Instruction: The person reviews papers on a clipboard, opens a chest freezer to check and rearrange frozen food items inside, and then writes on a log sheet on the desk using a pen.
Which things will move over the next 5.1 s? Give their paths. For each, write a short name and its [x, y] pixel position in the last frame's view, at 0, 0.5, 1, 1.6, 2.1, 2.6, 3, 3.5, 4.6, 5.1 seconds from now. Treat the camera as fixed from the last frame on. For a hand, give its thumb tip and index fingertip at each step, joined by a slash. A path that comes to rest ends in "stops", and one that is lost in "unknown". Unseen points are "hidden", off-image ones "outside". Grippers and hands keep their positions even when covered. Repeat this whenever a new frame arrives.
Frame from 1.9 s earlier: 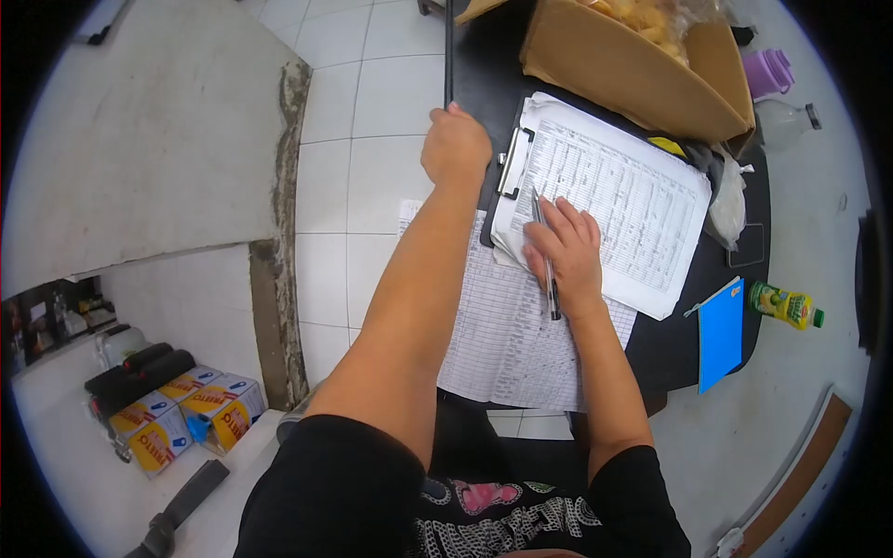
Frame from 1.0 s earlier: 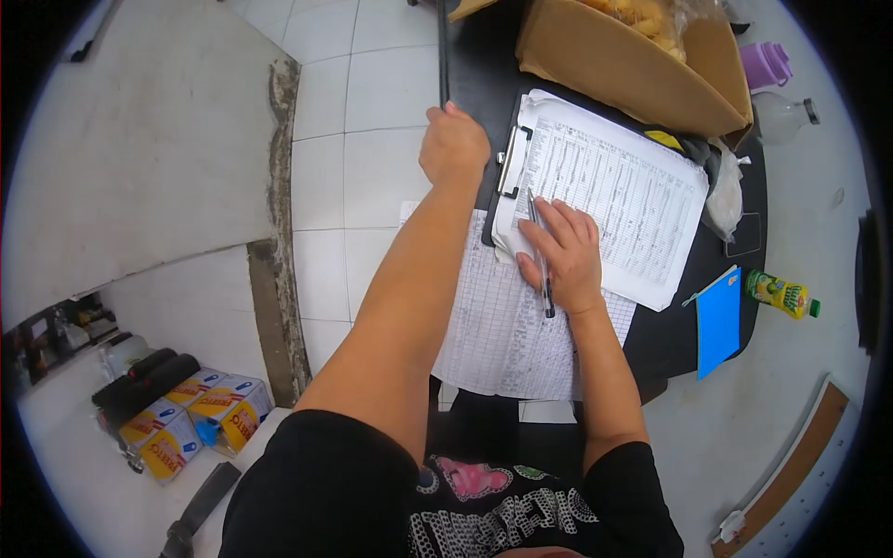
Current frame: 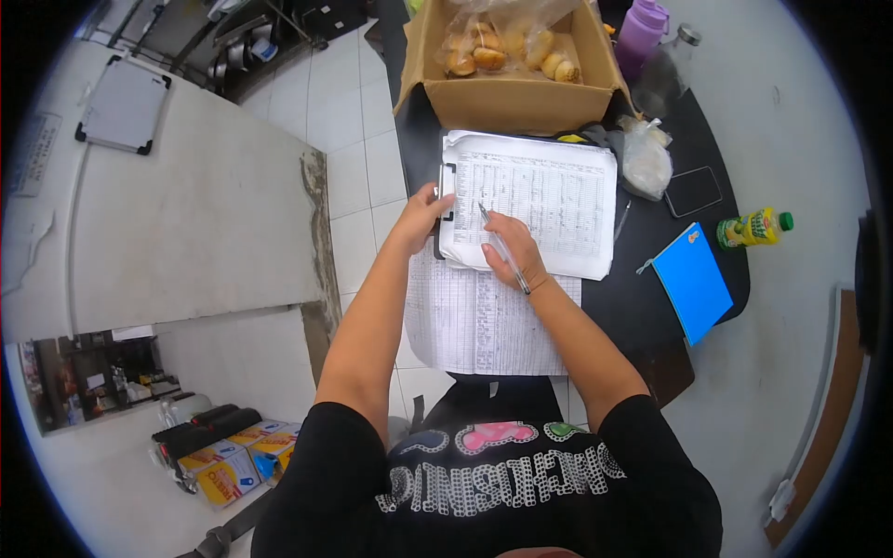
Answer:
clipboard with printed sheets: [527, 204] [508, 240] [465, 359] [481, 382] [486, 385] [492, 370] [494, 368] [498, 370] [507, 373] [511, 377]
clear ballpoint pen: [505, 251] [522, 429] [396, 519] [395, 534] [396, 532] [397, 522] [399, 526] [401, 530] [451, 541] [466, 548]
left hand: [451, 195]/[451, 192] [367, 286]/[377, 266] [300, 434]/[303, 411] [289, 477]/[289, 459] [285, 482]/[288, 465] [290, 473]/[291, 449] [293, 470]/[295, 447] [294, 470]/[294, 451] [291, 472]/[294, 458] [287, 482]/[289, 469]
right hand: [486, 248]/[489, 227] [498, 420]/[500, 377] [387, 499]/[368, 517] [396, 533]/[376, 528] [397, 533]/[379, 525] [399, 522]/[379, 516] [402, 529]/[383, 517] [405, 533]/[388, 521] [453, 542]/[438, 535] [466, 549]/[454, 541]

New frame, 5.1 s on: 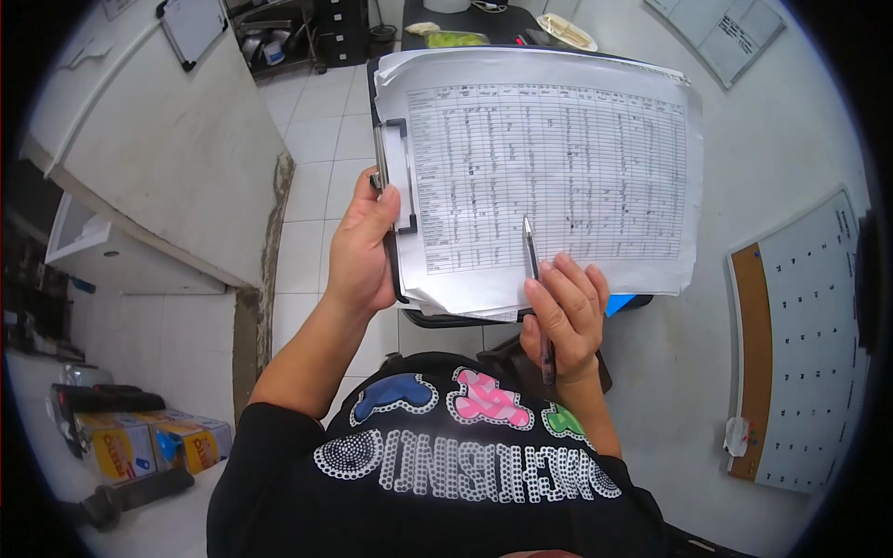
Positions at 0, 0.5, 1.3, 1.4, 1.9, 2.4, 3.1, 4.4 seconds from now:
clipboard with printed sheets: [541, 179] [552, 180] [572, 184] [575, 181] [576, 178] [571, 180] [532, 199] [513, 202]
clear ballpoint pen: [539, 297] [580, 294] [638, 297] [644, 295] [665, 296] [662, 294] [640, 283] [625, 283]
left hand: [393, 187]/[407, 171] [393, 183]/[412, 160] [381, 192]/[399, 164] [379, 191]/[396, 163] [377, 186]/[397, 157] [375, 184]/[393, 158] [362, 184]/[383, 162] [353, 186]/[374, 166]
right hand: [534, 312]/[530, 283] [573, 306]/[577, 278] [628, 307]/[637, 281] [633, 306]/[644, 279] [656, 304]/[667, 278] [654, 301]/[665, 275] [630, 290]/[642, 262] [615, 284]/[628, 259]

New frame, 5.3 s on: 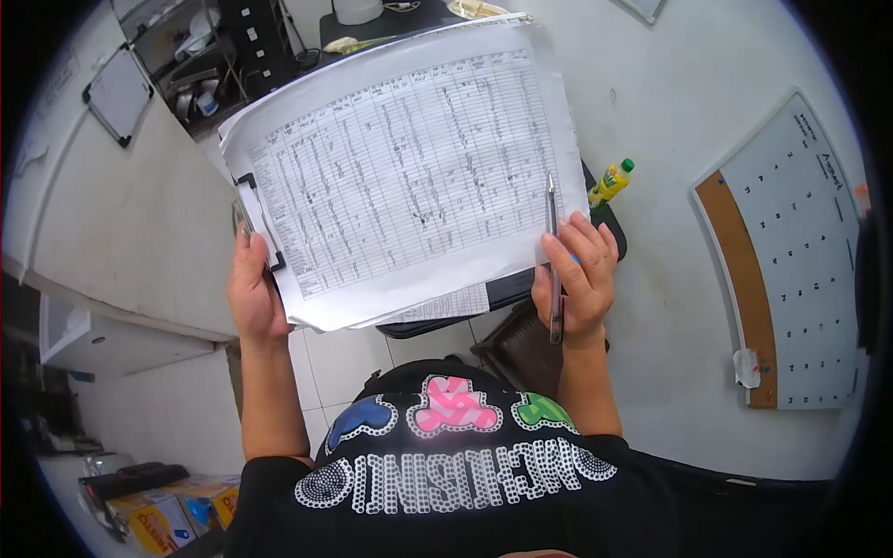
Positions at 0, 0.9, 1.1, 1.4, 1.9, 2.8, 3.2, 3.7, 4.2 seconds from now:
clipboard with printed sheets: [412, 177] [399, 171] [395, 170] [392, 170] [396, 173] [395, 170] [395, 169] [398, 169] [403, 174]

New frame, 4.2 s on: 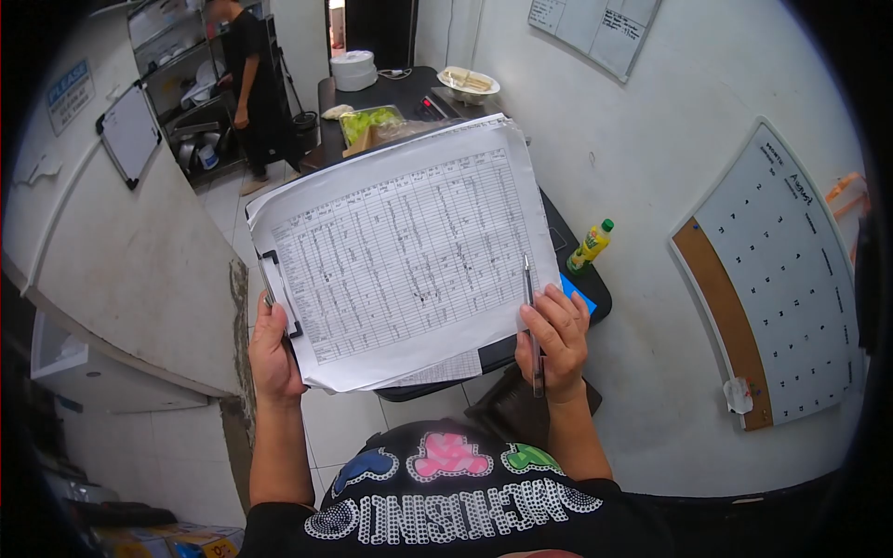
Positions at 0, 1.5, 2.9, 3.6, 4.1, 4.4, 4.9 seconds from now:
clipboard with printed sheets: [405, 255] [413, 262] [357, 266] [347, 292] [343, 300] stops
clear ballpoint pen: hidden [538, 329] [536, 329] [521, 330] [518, 339] [525, 342] [527, 345]
left hand: [276, 303]/[286, 279] [278, 308]/[287, 281] [452, 405]/[461, 347] [454, 376]/[459, 344] [452, 380]/[461, 351] [454, 381]/[468, 359] [461, 386]/[473, 376]

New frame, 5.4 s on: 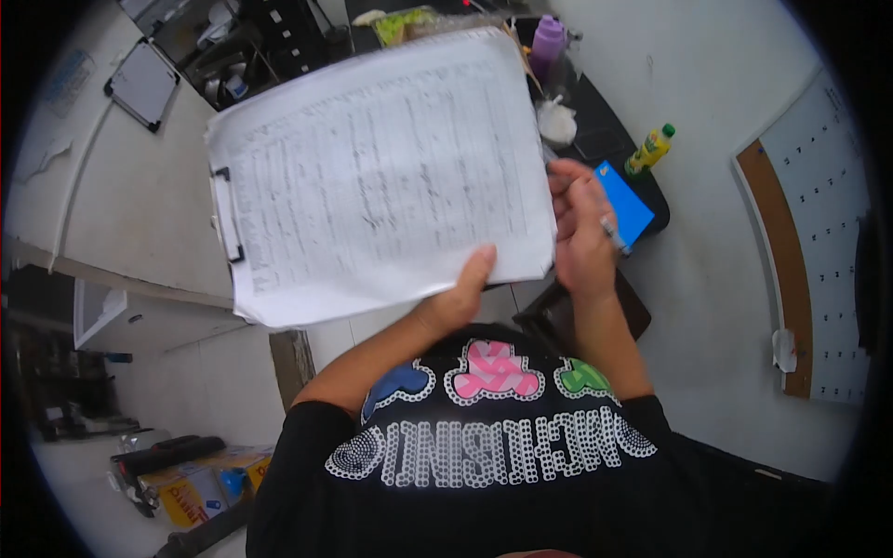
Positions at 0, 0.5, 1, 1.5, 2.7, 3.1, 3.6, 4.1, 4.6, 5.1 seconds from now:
clipboard with printed sheets: [382, 179] [298, 201] [297, 207] [292, 209] [290, 216] [293, 210] [289, 212] [287, 215] [289, 215] [314, 202]
clear ballpoint pen: [608, 226] [615, 202] [617, 207] [562, 248] [521, 279] [520, 279] [514, 278] [488, 288] [506, 281] [496, 289]
left hand: [483, 248]/[493, 226] [380, 210]/[405, 195] [375, 208]/[394, 191] [359, 205]/[383, 189] [349, 219]/[365, 203] [354, 214]/[370, 200] [353, 212]/[365, 195] [349, 214]/[359, 198] [356, 215]/[365, 198] [379, 213]/[391, 201]
right hand: [584, 183]/[561, 165] [629, 186]/[603, 166] [625, 186]/[594, 162] [540, 221]/[535, 202] [516, 267]/[512, 261] [515, 268]/[511, 261] [506, 270]/[504, 259] [480, 287]/[476, 269] [496, 277]/[497, 262] [486, 281]/[483, 270]

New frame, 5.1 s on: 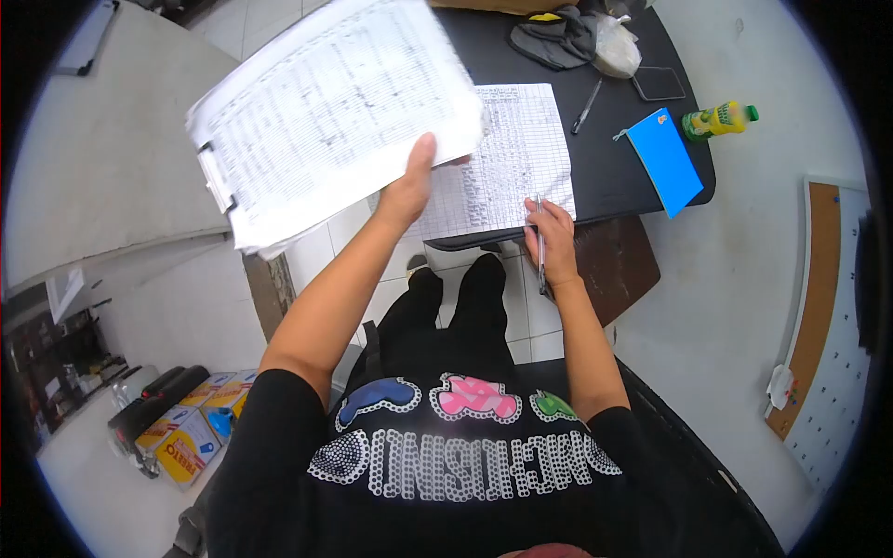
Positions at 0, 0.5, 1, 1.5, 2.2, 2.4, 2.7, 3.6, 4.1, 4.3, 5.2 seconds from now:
clipboard with printed sheets: [335, 119] [436, 95] [422, 108] [422, 117] [429, 122] stops
clear ballpoint pen: [540, 246] [560, 235] [605, 197] [590, 179] [591, 184] stops
left hand: [423, 140]/[436, 126] [504, 130]/[503, 127] [487, 135]/[482, 132] [488, 136]/[483, 132] [497, 134]/[495, 138] [497, 136]/[495, 137] [497, 137]/[494, 132] stops
right hand: [528, 234]/[528, 222] [555, 220]/[555, 211] [590, 176]/[578, 171] [551, 165]/[563, 175] [553, 168]/[563, 181] stops

